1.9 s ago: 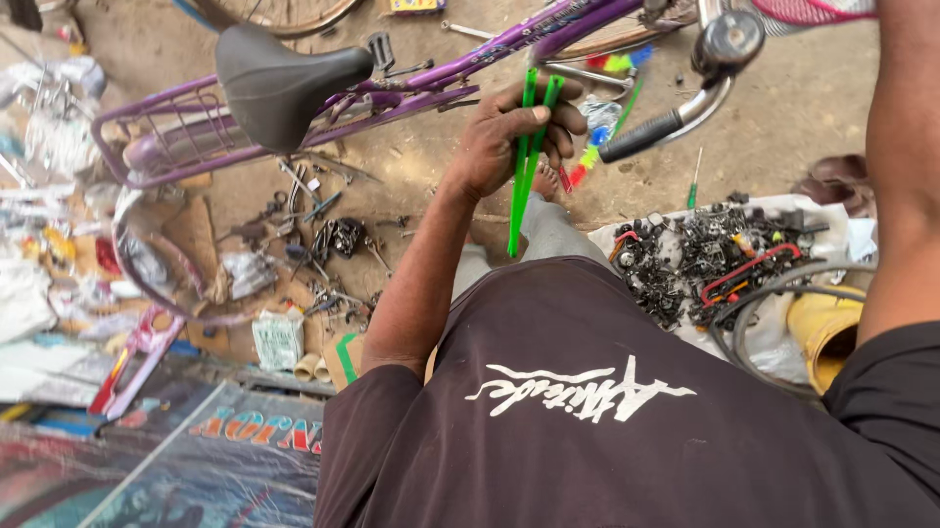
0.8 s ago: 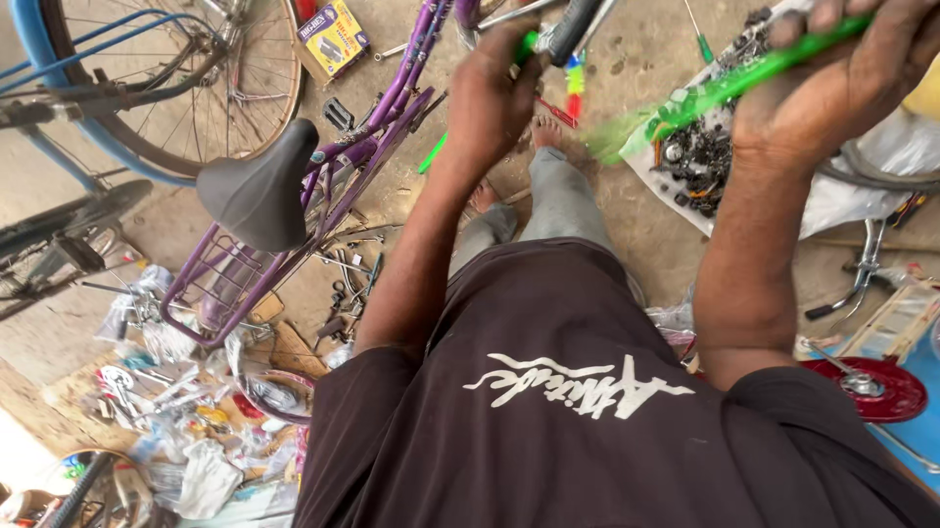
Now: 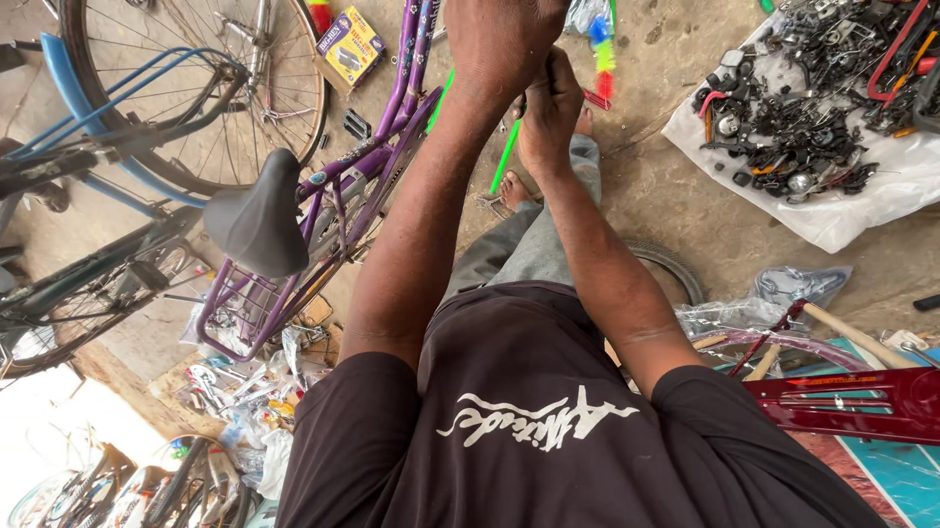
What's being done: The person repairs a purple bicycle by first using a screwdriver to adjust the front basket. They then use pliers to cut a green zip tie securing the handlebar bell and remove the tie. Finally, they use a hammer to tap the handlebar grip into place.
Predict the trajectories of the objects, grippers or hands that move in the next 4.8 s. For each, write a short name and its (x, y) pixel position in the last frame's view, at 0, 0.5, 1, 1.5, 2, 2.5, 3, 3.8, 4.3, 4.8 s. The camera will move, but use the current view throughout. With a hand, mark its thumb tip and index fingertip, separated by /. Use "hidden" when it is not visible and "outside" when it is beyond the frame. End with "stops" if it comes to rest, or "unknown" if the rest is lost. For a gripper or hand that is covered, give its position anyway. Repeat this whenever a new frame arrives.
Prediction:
green plastic sleeve: (510, 147) (517, 129) (554, 107) (573, 56) (563, 77) (565, 83) (565, 78) (564, 68) (577, 36) outside
right hand: (537, 58)/(523, 61) (564, 22)/(552, 35) (594, 16)/(570, 32) outside outside/(577, 15) outside/(574, 2) outside/(567, 13) outside outside outside

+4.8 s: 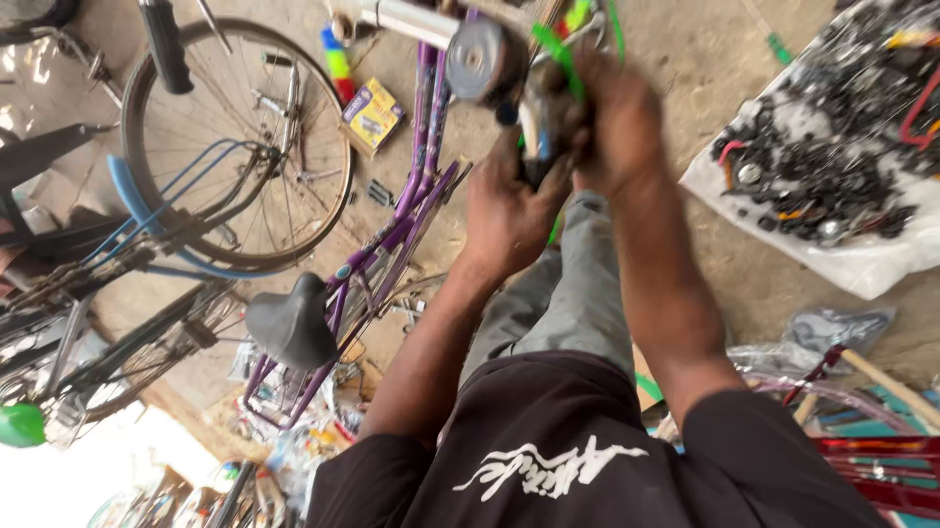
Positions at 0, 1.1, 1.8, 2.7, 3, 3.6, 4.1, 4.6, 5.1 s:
green plastic sleeve: (570, 76) (515, 164) (515, 164) (515, 164) (515, 164) (515, 164) hidden hidden hidden
green plastic sleeve: (521, 144) (518, 165) (420, 242) outside outside hidden outside outside outside
left hand: (567, 163)/(548, 146) (565, 181)/(533, 171) (440, 206)/(430, 200) outside outside unknown
right hand: (590, 75)/(569, 99) outside/(547, 3) (696, 170)/(703, 160) outside outside unknown

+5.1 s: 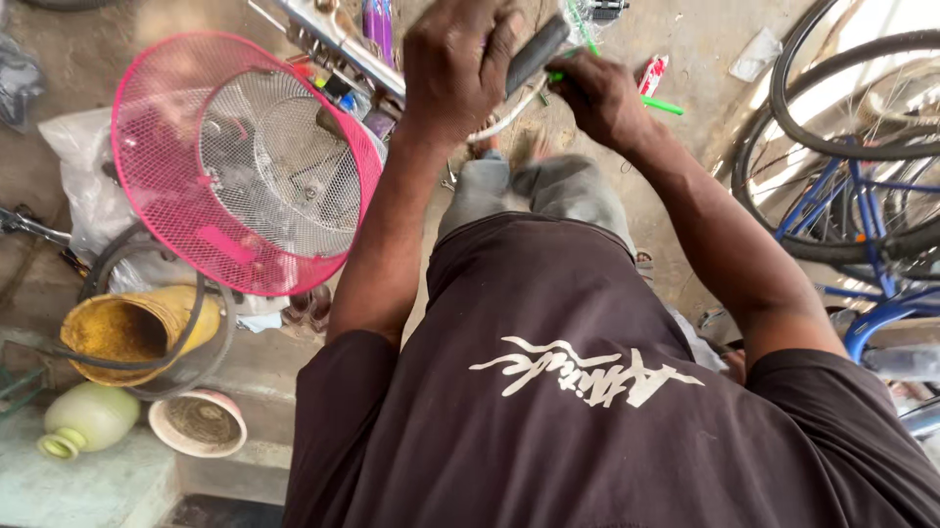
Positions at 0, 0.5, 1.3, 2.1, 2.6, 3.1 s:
green plastic sleeve: (617, 92) (624, 9) hidden (594, 54) (569, 75) (425, 168)
left hand: (509, 15)/outside outside (559, 90)/(520, 54) (544, 83)/(522, 42) (541, 71)/(524, 30) (555, 54)/(531, 37)
right hand: (552, 86)/(552, 66) (561, 89)/(559, 68) (552, 121)/(536, 121) (565, 132)/(552, 122) (546, 183)/(540, 176) (537, 149)/(534, 141)

